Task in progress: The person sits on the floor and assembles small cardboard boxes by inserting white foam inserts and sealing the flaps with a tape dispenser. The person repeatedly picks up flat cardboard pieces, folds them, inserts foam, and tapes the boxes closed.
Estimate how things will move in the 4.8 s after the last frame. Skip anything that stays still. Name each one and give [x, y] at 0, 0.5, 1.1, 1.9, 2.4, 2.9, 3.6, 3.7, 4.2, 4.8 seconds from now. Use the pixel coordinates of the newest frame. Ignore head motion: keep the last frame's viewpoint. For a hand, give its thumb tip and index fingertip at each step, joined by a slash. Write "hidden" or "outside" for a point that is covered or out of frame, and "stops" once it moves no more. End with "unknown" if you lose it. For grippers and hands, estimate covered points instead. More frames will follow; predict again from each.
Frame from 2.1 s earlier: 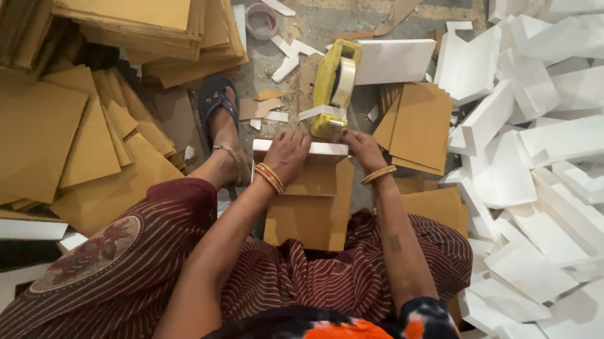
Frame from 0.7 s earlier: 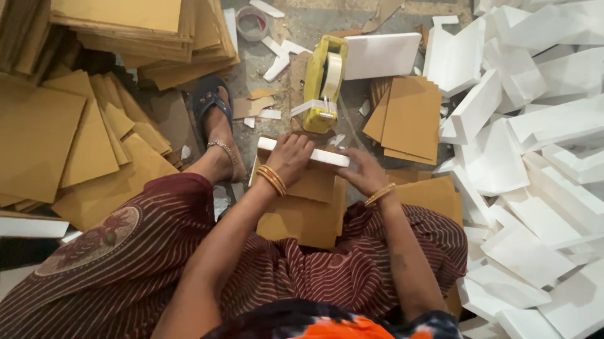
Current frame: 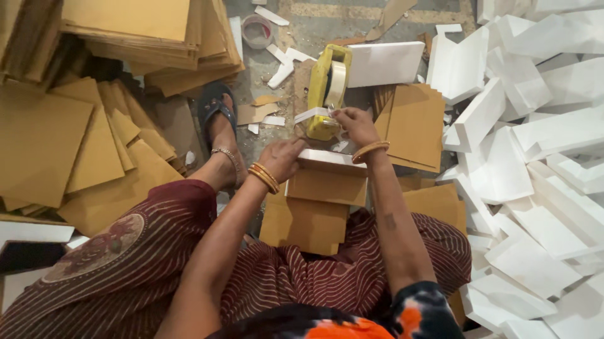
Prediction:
foam corner piece lined with cardboard: [328, 173] [347, 172] [349, 172] [340, 186] [339, 191] [344, 192] [314, 174] [310, 172] [305, 173] [304, 170]
left hand: [295, 162]/[302, 146] [315, 162]/[315, 149] [325, 164]/[317, 146] [304, 172]/[309, 153] [309, 176]/[312, 157] [323, 181]/[320, 160] [315, 161]/[320, 152] [308, 163]/[317, 151] [308, 161]/[313, 148] [308, 161]/[311, 151]
right hand: [338, 114]/[333, 116] [324, 173]/[321, 169] [322, 173]/[318, 174] [324, 156]/[321, 154] [344, 163]/[350, 161] [356, 189]/[359, 168] [342, 213]/[348, 208] [353, 198]/[361, 199] [339, 114]/[334, 117] [332, 175]/[331, 174]

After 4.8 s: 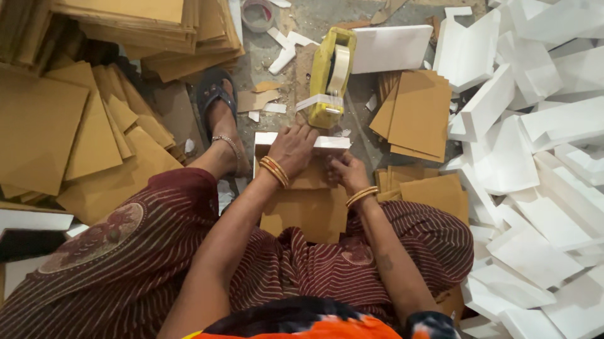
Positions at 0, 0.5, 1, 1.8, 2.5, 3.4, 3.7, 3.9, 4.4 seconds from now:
foam corner piece lined with cardboard: [306, 158] [305, 160] [307, 163] [330, 168] [331, 166] [351, 160] [348, 154] [346, 159] [342, 169]
left hand: [310, 148]/[313, 138] [307, 152]/[313, 142] [309, 156]/[320, 143] [303, 150]/[314, 138] [305, 152]/[314, 136] [328, 150]/[319, 138] [312, 151]/[313, 132] [308, 150]/[314, 128] [312, 155]/[319, 142]
right hand: [334, 163]/[333, 162] [349, 137]/[346, 132] [335, 143]/[330, 142] [369, 175]/[369, 156] [338, 120]/[335, 119] [323, 162]/[320, 159] [343, 147]/[344, 146] [335, 127]/[339, 128] [337, 139]/[334, 141]

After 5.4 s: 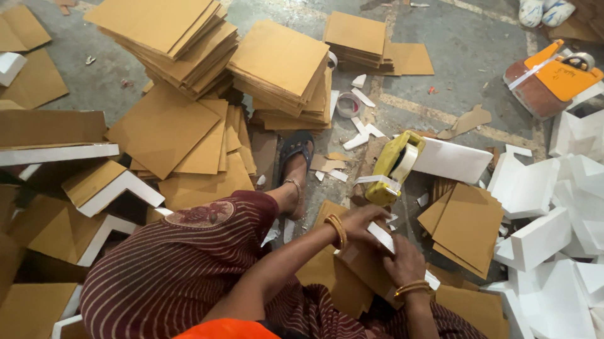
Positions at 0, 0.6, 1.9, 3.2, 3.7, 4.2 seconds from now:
foam corner piece lined with cardboard: [385, 254] [387, 254] [464, 216] hidden hidden hidden
white L-shaped foam piece: [451, 161] [451, 161] [451, 161] [491, 125] [373, 254] [358, 270]
brown cardboard sheet: [335, 273] [335, 273] [335, 273] [335, 273] [335, 273] [376, 243]
left hand: [377, 244]/[389, 216] [366, 236]/[376, 215] [371, 228]/[367, 214] [355, 225]/[364, 215] [354, 220]/[355, 212] [351, 237]/[352, 226]
right hand: [386, 258]/[395, 236] [391, 254]/[399, 234] [469, 262]/[470, 254] [474, 153]/[491, 144] [359, 285]/[365, 265] [345, 303]/[348, 261]

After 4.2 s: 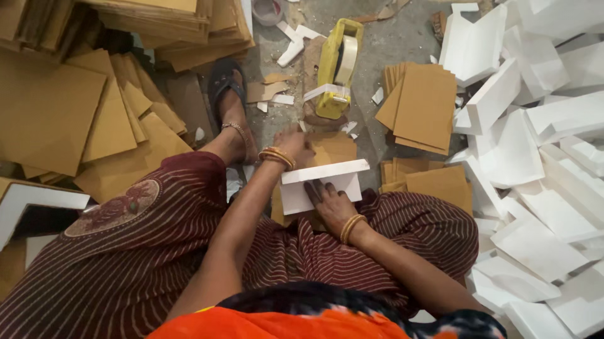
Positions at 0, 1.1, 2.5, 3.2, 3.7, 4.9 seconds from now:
white L-shaped foam piece: [323, 184] [324, 190] [334, 169] [326, 147] [330, 146] [333, 149]
brown cardboard sheet: [328, 153] [323, 155] [333, 143] [332, 122] hidden hidden
left hand: [308, 155]/[306, 144] [301, 157]/[301, 154] [313, 147]/[319, 139] [313, 136]/[313, 130] [320, 141]/[318, 122] [323, 145]/[320, 123]
right hand: [319, 217]/[310, 179] [328, 214]/[312, 190] [323, 195]/[329, 190] [357, 153]/[368, 137] [384, 114]/[389, 108] [437, 115]/[458, 100]

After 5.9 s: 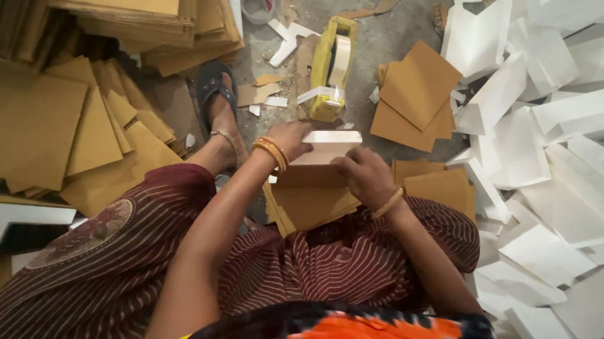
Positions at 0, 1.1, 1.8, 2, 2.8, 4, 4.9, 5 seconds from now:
white L-shaped foam piece: [326, 149] [323, 141] [308, 137] [304, 136] [304, 134] [304, 135] [310, 143] [318, 147]
small brown cardboard sheet: [313, 176] [312, 166] [310, 161] [308, 159] [306, 159] [308, 160] [308, 169] [311, 173]
left hand: [311, 148]/[307, 134] [301, 148]/[304, 135] [299, 139]/[302, 132] [296, 136]/[300, 125] [294, 134]/[297, 112] [293, 138]/[299, 128] [298, 143]/[306, 133] [293, 138]/[302, 128]
right hand: [348, 171]/[337, 164] [327, 151]/[346, 130] [323, 224]/[342, 176] [324, 215]/[339, 171] [335, 103]/[332, 107] [333, 121]/[328, 125] [335, 155]/[337, 139] [346, 162]/[345, 142]

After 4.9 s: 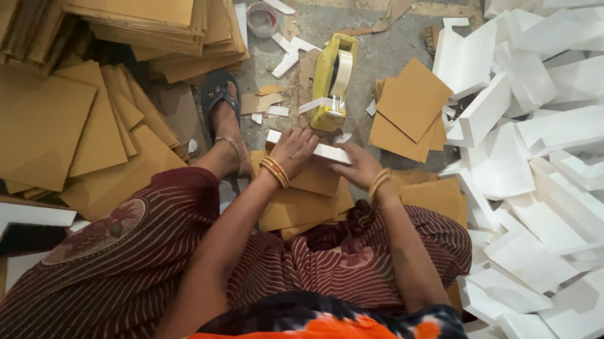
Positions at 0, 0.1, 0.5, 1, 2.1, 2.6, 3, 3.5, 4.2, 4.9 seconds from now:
white L-shaped foam piece: [316, 152] [324, 156] [341, 154] [349, 151] [352, 152] [343, 160] [345, 158] [387, 132] [299, 162] [313, 143]
small brown cardboard sheet: [313, 177] [317, 181] [329, 176] [331, 174] [339, 175] [338, 184] [342, 184] [384, 160] [312, 186] [313, 170]
left hand: [305, 152]/[313, 142] [300, 146]/[309, 137] [296, 144]/[301, 139] [305, 141]/[310, 136] [312, 157]/[318, 137] [312, 160]/[313, 149] [315, 164]/[317, 145] [372, 150]/[360, 108] [330, 167]/[328, 147] [306, 145]/[309, 135]
right hand: [339, 164]/[341, 148] [350, 171]/[350, 152] [377, 128]/[369, 116] [330, 161]/[326, 157] [328, 131]/[331, 136] [337, 148]/[337, 148] [341, 165]/[345, 142] [387, 168]/[402, 152] [314, 205]/[314, 202] [344, 156]/[344, 136]

